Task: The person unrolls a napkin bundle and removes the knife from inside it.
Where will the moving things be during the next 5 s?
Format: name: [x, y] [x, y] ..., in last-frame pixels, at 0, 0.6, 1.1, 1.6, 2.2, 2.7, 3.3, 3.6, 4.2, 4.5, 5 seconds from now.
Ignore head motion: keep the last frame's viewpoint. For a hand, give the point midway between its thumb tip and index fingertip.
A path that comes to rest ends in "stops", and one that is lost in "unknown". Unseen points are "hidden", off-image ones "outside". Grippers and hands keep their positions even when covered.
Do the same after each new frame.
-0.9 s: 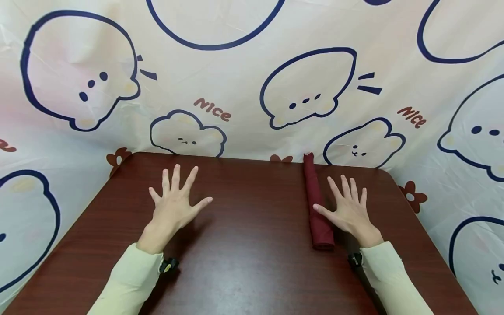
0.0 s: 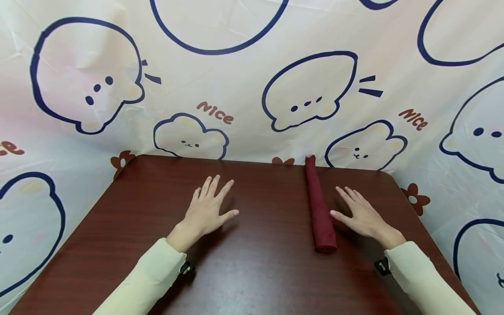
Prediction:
left hand: [231, 196] [249, 198] [262, 198] [284, 200] [310, 210] [323, 225] [319, 223] [315, 223] [311, 222] stops
right hand: [329, 200] [332, 205] [332, 208] [334, 209] [333, 211] [334, 213] [330, 218] [326, 229] [323, 236] stops

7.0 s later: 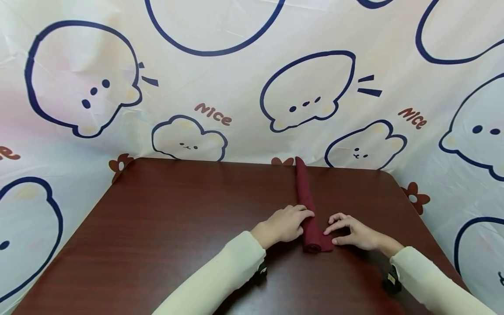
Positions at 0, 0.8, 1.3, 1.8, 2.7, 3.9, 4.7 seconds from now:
dark red cloth napkin: [308, 207] [304, 207] [301, 207] [298, 208] [298, 207] [288, 211] [286, 212]
left hand: [302, 220] [309, 223] [301, 222] [296, 221] [308, 224] [287, 220] [293, 220]

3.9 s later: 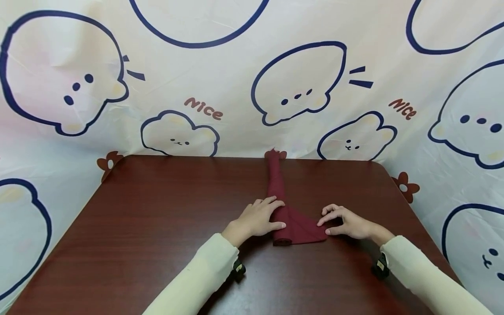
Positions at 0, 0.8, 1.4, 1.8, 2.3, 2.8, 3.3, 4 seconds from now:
dark red cloth napkin: [281, 206] [280, 206] [278, 207] [275, 208] [273, 209] [274, 210] [272, 210] [269, 212]
left hand: [280, 215] [286, 214] [277, 218] [264, 215] [258, 216] [268, 208] [267, 218] [254, 215]

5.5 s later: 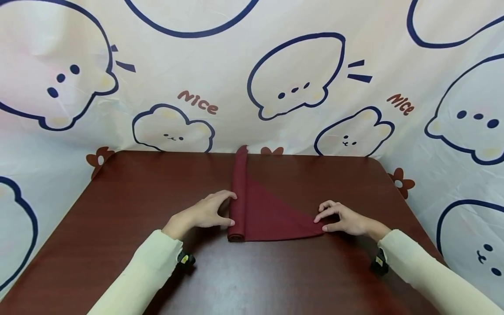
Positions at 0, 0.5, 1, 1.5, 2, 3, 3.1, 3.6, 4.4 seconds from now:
dark red cloth napkin: [259, 207] [259, 207] [260, 207] [256, 207] [252, 207] [251, 207] [251, 207] [248, 206] [244, 208]
left hand: [231, 210] [232, 207] [248, 214] [236, 214] [223, 212] [232, 211] [230, 212] [222, 211] [211, 211]

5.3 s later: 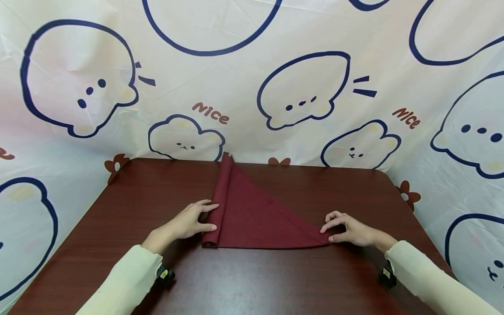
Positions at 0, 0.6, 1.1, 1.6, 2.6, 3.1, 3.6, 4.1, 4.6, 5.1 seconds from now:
dark red cloth napkin: [249, 214] [249, 215] [249, 214] [256, 215] [276, 216] [275, 215] [275, 216] [274, 215] [272, 215] [269, 214]
left hand: [212, 215] [212, 215] [213, 216] [221, 216] [240, 217] [240, 216] [251, 214] [249, 222] [241, 221] [231, 218]
right hand: [320, 237] [320, 236] [319, 237] [327, 237] [347, 237] stops

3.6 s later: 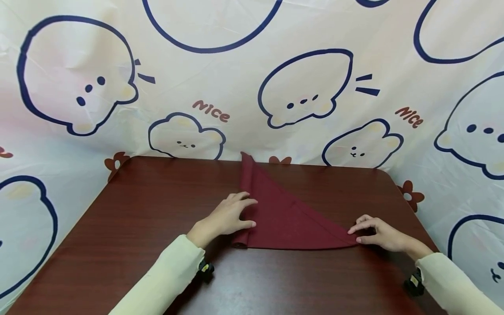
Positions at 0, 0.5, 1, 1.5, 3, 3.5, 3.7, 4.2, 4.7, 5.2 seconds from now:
dark red cloth napkin: [276, 215] [275, 215] [272, 215] [269, 213] [267, 214] [265, 213] [264, 212] [259, 213] stops
left hand: [251, 213] [250, 222] [242, 221] [231, 217] [235, 218] [225, 217] [219, 216] [206, 215] stops

